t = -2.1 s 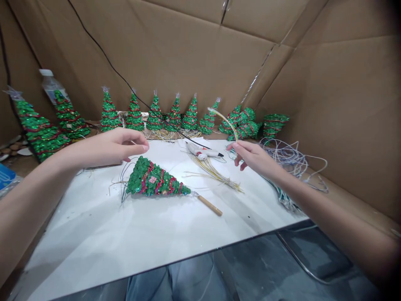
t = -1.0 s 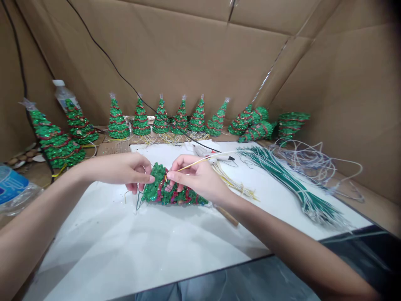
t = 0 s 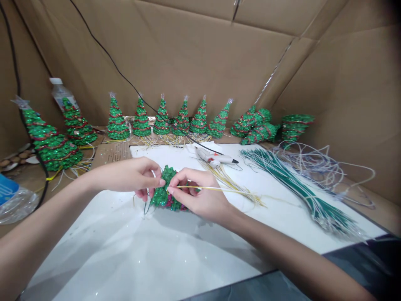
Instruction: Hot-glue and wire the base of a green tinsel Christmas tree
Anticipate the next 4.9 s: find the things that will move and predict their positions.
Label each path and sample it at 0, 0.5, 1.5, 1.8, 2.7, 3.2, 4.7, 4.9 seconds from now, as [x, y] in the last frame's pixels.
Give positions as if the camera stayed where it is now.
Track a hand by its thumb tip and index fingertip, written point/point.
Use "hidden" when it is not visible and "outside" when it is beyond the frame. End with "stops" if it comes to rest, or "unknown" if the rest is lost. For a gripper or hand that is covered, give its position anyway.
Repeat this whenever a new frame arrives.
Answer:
thin yellow wire: [216, 189] [232, 218] [232, 211] [223, 215] [194, 206] [171, 196] hidden hidden
left hand: [170, 189]/[156, 190] [172, 188]/[157, 190] [168, 186]/[155, 195] [168, 186]/[154, 192] [165, 184]/[150, 190] [166, 183]/[151, 193] [166, 186]/[160, 199] [168, 186]/[157, 199]
right hand: [170, 189]/[172, 191] [173, 195]/[168, 202] [183, 199]/[175, 195] [183, 199]/[174, 197] [215, 206]/[210, 211] [179, 201]/[174, 202] [166, 189]/[172, 197] [170, 193]/[171, 197]

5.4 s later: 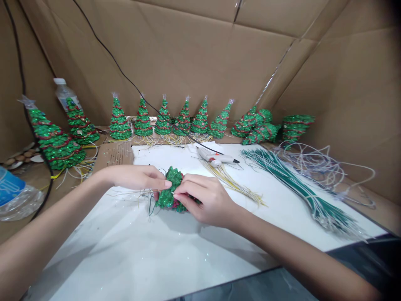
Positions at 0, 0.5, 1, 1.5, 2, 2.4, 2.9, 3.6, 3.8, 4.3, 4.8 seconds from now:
green tinsel Christmas tree: [174, 193] [174, 194] [178, 196] [180, 191] [181, 190] [183, 190] [183, 190] [184, 190] [184, 190] [188, 193] [187, 194]
left hand: [175, 188]/[161, 200] [175, 189]/[160, 200] [175, 192]/[159, 203] [177, 189]/[155, 196] [176, 188]/[162, 198] [176, 188]/[157, 198] [176, 187]/[159, 196] [178, 188]/[163, 198] [178, 188]/[161, 197] [169, 189]/[161, 198] [165, 199]/[164, 204]
right hand: [178, 193]/[177, 200] [176, 193]/[176, 197] [175, 194]/[174, 201] [173, 196]/[170, 186] [173, 196]/[173, 187] [174, 196]/[174, 187] [173, 194]/[175, 187] [174, 196]/[173, 187] [174, 196]/[173, 187] [196, 156]/[186, 160] [230, 157]/[223, 150]

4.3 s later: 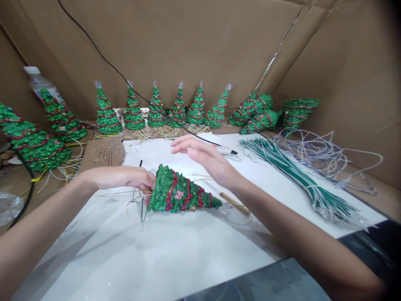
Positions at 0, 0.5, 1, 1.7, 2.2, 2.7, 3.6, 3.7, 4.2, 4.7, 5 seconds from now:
white hot glue gun: [221, 150] [221, 150] [208, 149] [206, 150] hidden hidden [234, 128] [232, 129] [275, 87] [329, 65] hidden
white paper scrap: hidden hidden hidden hidden [192, 146] [199, 152] [215, 134] [214, 134] [208, 140] stops
left hand: [157, 190]/[149, 199] [155, 199]/[153, 205] [158, 202]/[161, 207] [157, 201]/[160, 207] [157, 201]/[161, 208] [156, 200]/[160, 207] stops
right hand: [186, 151]/[175, 156] [227, 148]/[219, 141] [223, 149]/[215, 143] [217, 150]/[207, 145] [213, 145]/[220, 140] [229, 136]/[231, 132] [219, 140]/[230, 135] [218, 144]/[231, 134] [233, 111]/[243, 117] [278, 92]/[277, 96] [255, 106]/[257, 113]

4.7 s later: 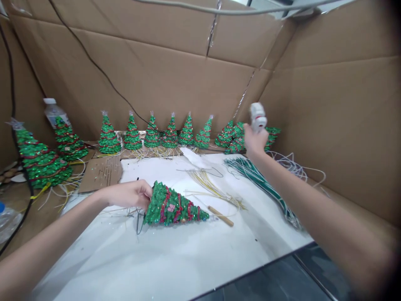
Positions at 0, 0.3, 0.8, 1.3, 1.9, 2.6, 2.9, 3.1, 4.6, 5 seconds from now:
white hot glue gun: [258, 120] [243, 129] [209, 215] [205, 225] [204, 232] [208, 222] [204, 214] [203, 209] stops
left hand: [151, 213]/[155, 220] [150, 213]/[156, 220] [152, 212]/[154, 219] [153, 213]/[153, 221] [152, 213]/[152, 220] [153, 213]/[154, 220] [152, 210]/[151, 217] stops
right hand: [245, 125]/[246, 127] [229, 135]/[231, 141] [211, 202]/[206, 199] [212, 197]/[208, 204] [212, 197]/[211, 206] [210, 199]/[208, 201] [209, 204]/[207, 199] [208, 206]/[207, 198] [209, 205]/[211, 197] [209, 204]/[213, 197]

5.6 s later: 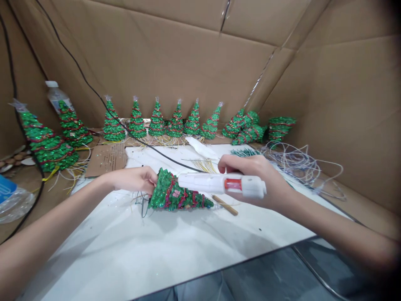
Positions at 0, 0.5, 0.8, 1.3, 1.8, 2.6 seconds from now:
white hot glue gun: [222, 185] [212, 158] [198, 164] [179, 164] [180, 165] [183, 165]
right hand: [224, 185]/[223, 176] [218, 160]/[218, 156] [208, 166]/[203, 158] [190, 169]/[183, 157] [193, 171]/[186, 159] [212, 165]/[210, 161]

